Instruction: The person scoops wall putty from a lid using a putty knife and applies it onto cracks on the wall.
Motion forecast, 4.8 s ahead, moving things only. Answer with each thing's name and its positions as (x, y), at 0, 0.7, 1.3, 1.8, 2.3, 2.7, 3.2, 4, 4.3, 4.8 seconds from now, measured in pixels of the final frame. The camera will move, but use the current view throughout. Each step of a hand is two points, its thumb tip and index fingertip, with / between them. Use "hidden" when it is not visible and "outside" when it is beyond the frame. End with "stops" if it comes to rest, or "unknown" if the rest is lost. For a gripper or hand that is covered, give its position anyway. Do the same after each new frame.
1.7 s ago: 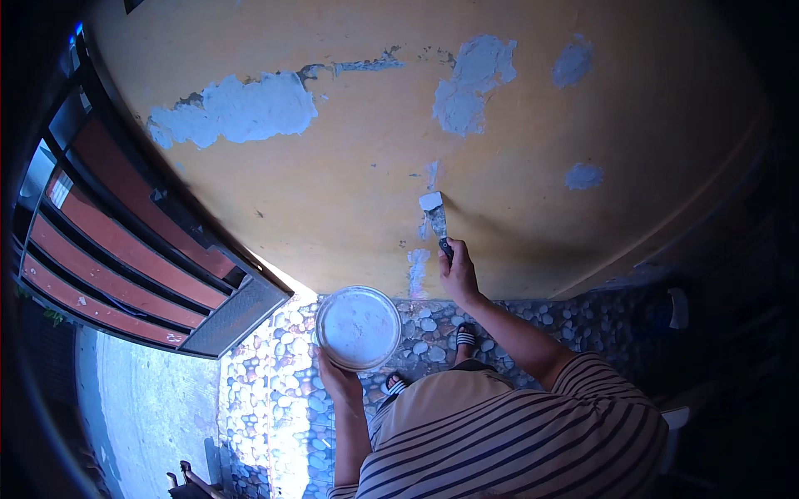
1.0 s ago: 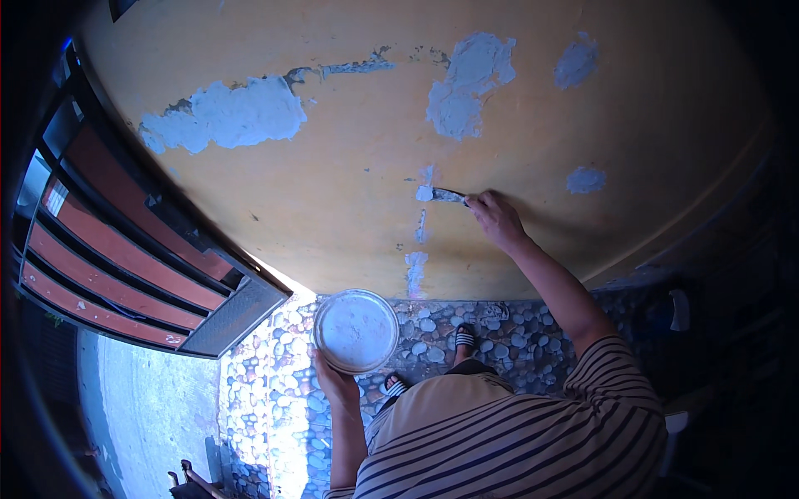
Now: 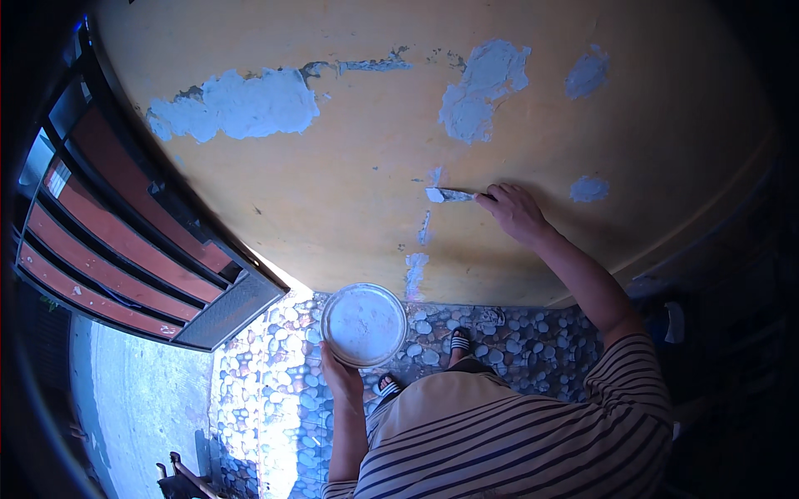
round white plastic lid: (365, 324) (353, 328) (351, 331) (350, 354) (381, 390) (382, 409) (343, 375) (287, 333) (283, 313) (279, 310)
putty knife with black handle: (457, 196) (465, 173) (460, 188) (509, 247) (478, 355) (490, 386) (413, 405) (286, 316) (277, 313) (309, 319)
left hand: (319, 343)/(334, 332) (313, 348)/(327, 335) (312, 352)/(325, 338) (306, 370)/(320, 358) (335, 404)/(351, 393) (333, 427)/(350, 415) (289, 388)/(307, 375) (240, 331)/(256, 325) (233, 314)/(254, 309) (231, 318)/(250, 312)
right hand: (497, 207)/(482, 196) (511, 184)/(493, 172) (504, 192)/(491, 189) (526, 273)/(531, 258) (484, 371)/(483, 367) (501, 403)/(493, 399) (442, 417)/(435, 403) (306, 315)/(302, 309) (297, 302)/(290, 298) (334, 309)/(324, 304)

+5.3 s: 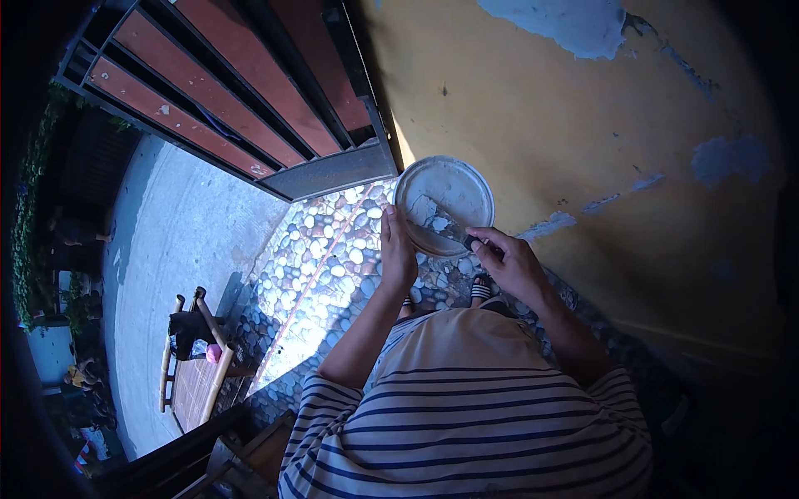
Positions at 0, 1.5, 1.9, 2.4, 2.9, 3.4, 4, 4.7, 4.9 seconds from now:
round white plastic lid: (444, 206) (455, 211) (443, 211) (459, 215) (450, 219) (454, 218) (455, 221) (453, 223) (447, 228)
putty knife with black handle: (451, 230) (478, 192) (498, 187) (651, 134) (655, 112) (648, 113) (658, 110) (649, 111) (644, 96)
left hand: (387, 208)/(402, 204) (399, 187)/(413, 191) (388, 192)/(408, 193) (408, 194)/(426, 194) (401, 200)/(418, 200) (403, 197)/(422, 200) (408, 199)/(425, 200) (405, 203)/(422, 204) (398, 208)/(416, 208)
right hand: (476, 245)/(472, 231) (515, 204)/(499, 184) (523, 221)/(520, 187) (642, 162)/(634, 149) (648, 135)/(639, 126) (640, 133)/(629, 128) (651, 132)/(639, 128) (643, 134)/(631, 129) (637, 122)/(624, 117)

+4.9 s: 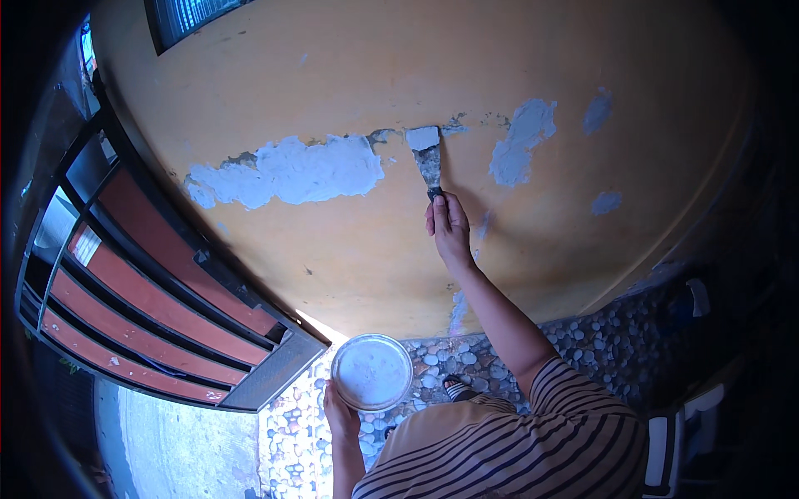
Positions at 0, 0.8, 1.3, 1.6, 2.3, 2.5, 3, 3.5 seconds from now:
round white plastic lid: (372, 373) (316, 430) outside outside outside outside outside hidden
putty knife with black handle: (431, 172) (345, 367) (374, 492) outside outside outside hidden hidden
left hand: (327, 381)/(342, 373) (297, 466)/(301, 452) outside outside outside outside outside unknown
right hand: (438, 198)/(429, 202) (372, 376)/(367, 364) (383, 473)/(369, 473) outside outside outside unknown

